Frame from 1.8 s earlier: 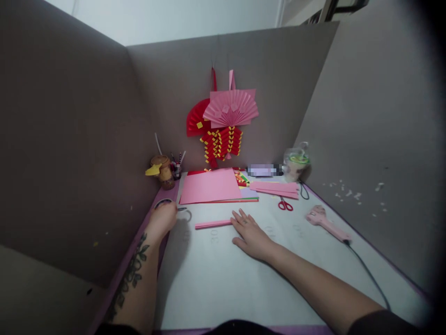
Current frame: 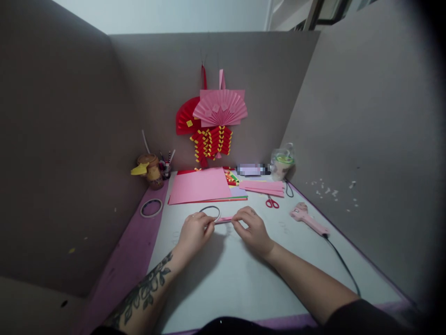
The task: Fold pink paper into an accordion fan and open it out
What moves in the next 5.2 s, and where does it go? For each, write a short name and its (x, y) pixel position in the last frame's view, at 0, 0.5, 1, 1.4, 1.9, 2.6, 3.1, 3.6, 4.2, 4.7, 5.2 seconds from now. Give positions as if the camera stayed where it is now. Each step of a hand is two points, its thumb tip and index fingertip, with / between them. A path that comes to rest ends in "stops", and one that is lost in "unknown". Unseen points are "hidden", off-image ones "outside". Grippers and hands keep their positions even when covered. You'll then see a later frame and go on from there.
accordion-folded pink paper: (215, 221) (215, 221) (215, 221) (215, 221) (215, 221) (215, 221) (218, 223) (218, 222) (222, 224) (212, 226) (202, 224)
thin white tape roll: (210, 214) (208, 220) (202, 212) (168, 195) (168, 213) stops
strip of white double-sided tape: hidden (224, 218) (224, 217) (242, 200) (226, 228) (223, 217) hidden hidden (236, 199) (238, 175) (213, 207)
left hand: (212, 223)/(217, 223) (208, 222)/(212, 222) (203, 215)/(207, 214) (174, 200)/(174, 195) (217, 227)/(220, 224) (210, 217)/(213, 209) (207, 223)/(209, 224) (206, 222)/(208, 223) (219, 227)/(221, 232) (217, 193)/(221, 195) (210, 199)/(214, 197)
right hand: (236, 219)/(233, 223) (240, 214)/(238, 217) (241, 214)/(240, 218) (250, 205)/(249, 209) (237, 229)/(234, 231) (234, 216)/(238, 221) (236, 216)/(237, 197) (233, 222)/(229, 200) (234, 215)/(236, 197) (237, 174)/(237, 172) (213, 202)/(219, 207)

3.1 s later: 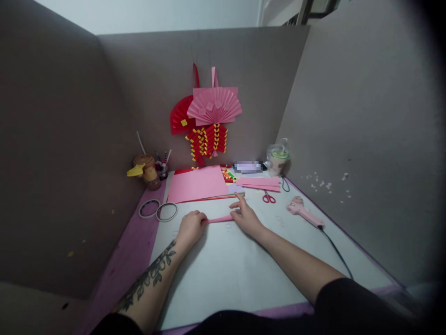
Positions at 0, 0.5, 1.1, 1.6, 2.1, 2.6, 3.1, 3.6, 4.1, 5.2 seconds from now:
accordion-folded pink paper: (215, 220) (215, 218) (217, 220) (207, 222) (197, 220) (203, 223) (199, 236) (203, 236) (204, 235) (204, 232)
strip of white double-sided tape: hidden hidden (233, 195) (233, 172) (209, 204) (209, 203) (224, 196) (220, 205) stops
left hand: (205, 221)/(207, 222) (204, 219)/(207, 220) (216, 224)/(219, 229) (213, 190)/(217, 192) (206, 197)/(210, 195) (208, 199)/(214, 203) (205, 196)/(214, 192) (209, 198)/(214, 193) (202, 196)/(210, 195) (208, 198)/(208, 193)
right hand: (233, 212)/(234, 194) (231, 218)/(226, 197) (230, 211)/(232, 194) (232, 171)/(232, 169) (209, 200)/(215, 204) (208, 200)/(212, 204) (223, 185)/(227, 190) (216, 196)/(223, 201) (216, 194)/(222, 199) (214, 197)/(219, 200)

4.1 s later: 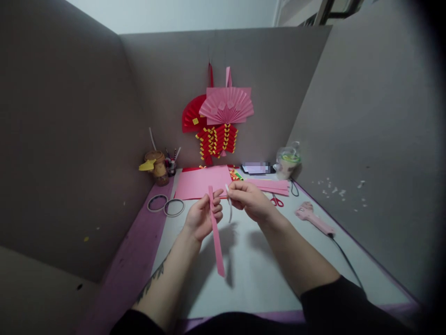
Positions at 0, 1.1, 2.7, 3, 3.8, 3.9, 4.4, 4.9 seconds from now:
accordion-folded pink paper: (215, 230) (217, 227) (210, 190) (221, 201) (211, 218) stops
strip of white double-sided tape: (230, 204) (226, 205) (239, 167) (240, 166) (214, 204) (215, 203) stops
left hand: (211, 193)/(219, 193) (217, 196)/(217, 191) (194, 195)/(187, 193) (207, 195)/(202, 186) (217, 196)/(219, 206) stops
right hand: (226, 192)/(232, 197) (224, 195)/(228, 198) (233, 181)/(238, 171) (234, 184)/(238, 170) (214, 201)/(217, 207) (214, 198)/(217, 205) (217, 195)/(220, 202) (218, 195)/(221, 201)

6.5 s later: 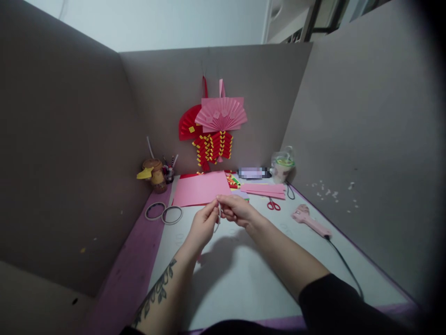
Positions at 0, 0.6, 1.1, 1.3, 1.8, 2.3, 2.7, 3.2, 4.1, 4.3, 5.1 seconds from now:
accordion-folded pink paper: (211, 221) (210, 224) (204, 227) (205, 224) (206, 227) (205, 224) (203, 219) (204, 218) (211, 235) (211, 235) (215, 214)
strip of white double-sided tape: (219, 215) (217, 217) (210, 212) (208, 210) (203, 209) (200, 208) (202, 207) (203, 206) (214, 214) (215, 215) hidden
left hand: (219, 208)/(224, 201) (219, 208)/(224, 205) (210, 199)/(214, 198) (207, 198)/(213, 198) (202, 196)/(205, 199) (198, 195)/(202, 197) (201, 196)/(206, 199) (203, 197)/(208, 200) (214, 202)/(214, 193) (216, 202)/(219, 197) (221, 207)/(223, 216)
right hand: (217, 196)/(221, 206) (216, 195)/(219, 210) (212, 204)/(215, 212) (208, 211)/(213, 217) (204, 219)/(208, 225) (204, 223)/(208, 227) (204, 221)/(210, 225) (204, 220)/(210, 225) (210, 204)/(214, 209) (214, 200)/(216, 208) (214, 201)/(222, 206)

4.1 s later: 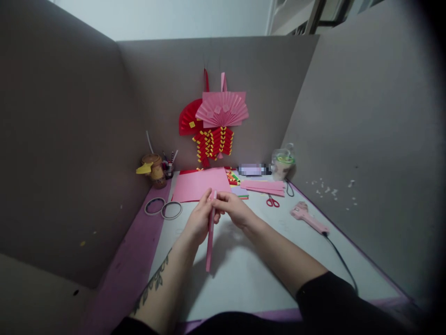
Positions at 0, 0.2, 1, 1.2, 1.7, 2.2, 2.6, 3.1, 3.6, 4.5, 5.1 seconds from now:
accordion-folded pink paper: (210, 230) (211, 230) (215, 209) (218, 208) (218, 208) (237, 192) (236, 189) (231, 196) (230, 195) (218, 197) (225, 202)
left hand: (214, 197)/(214, 189) (215, 198)/(219, 192) (220, 202)/(222, 211) (224, 207)/(225, 215) (223, 205)/(225, 214) (226, 209)/(227, 219) (216, 213)/(216, 220) (223, 208)/(224, 203) (222, 207)/(221, 213) (215, 202)/(215, 209) (221, 206)/(221, 213)
right hand: (210, 199)/(213, 204) (214, 196)/(216, 203) (214, 197)/(221, 202) (223, 189)/(230, 195) (226, 185)/(224, 188) (241, 176)/(247, 184) (242, 175)/(246, 184) (228, 190)/(232, 195) (232, 183)/(238, 190) (214, 197)/(222, 201) (243, 173)/(247, 178)

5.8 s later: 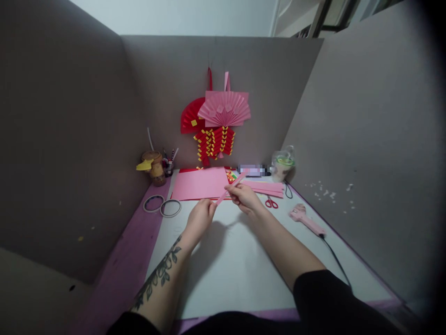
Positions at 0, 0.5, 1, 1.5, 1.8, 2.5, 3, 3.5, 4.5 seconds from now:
accordion-folded pink paper: (228, 192) (234, 188) (223, 196) (222, 195) (220, 194) (226, 193) (229, 196) (217, 182) (219, 184)
left hand: (214, 204)/(215, 210) (204, 199)/(206, 203) (217, 207)/(216, 214) (215, 207)/(214, 214) (216, 204)/(217, 211) (214, 201)/(216, 200) (218, 205)/(218, 210) (212, 200)/(214, 202) (213, 204)/(216, 203)
right hand: (225, 186)/(232, 192) (229, 184)/(235, 189) (222, 189)/(228, 194) (246, 171)/(246, 177) (212, 198)/(214, 201) (222, 189)/(222, 197) (244, 173)/(237, 179) (216, 200)/(212, 199) (217, 200)/(216, 202)

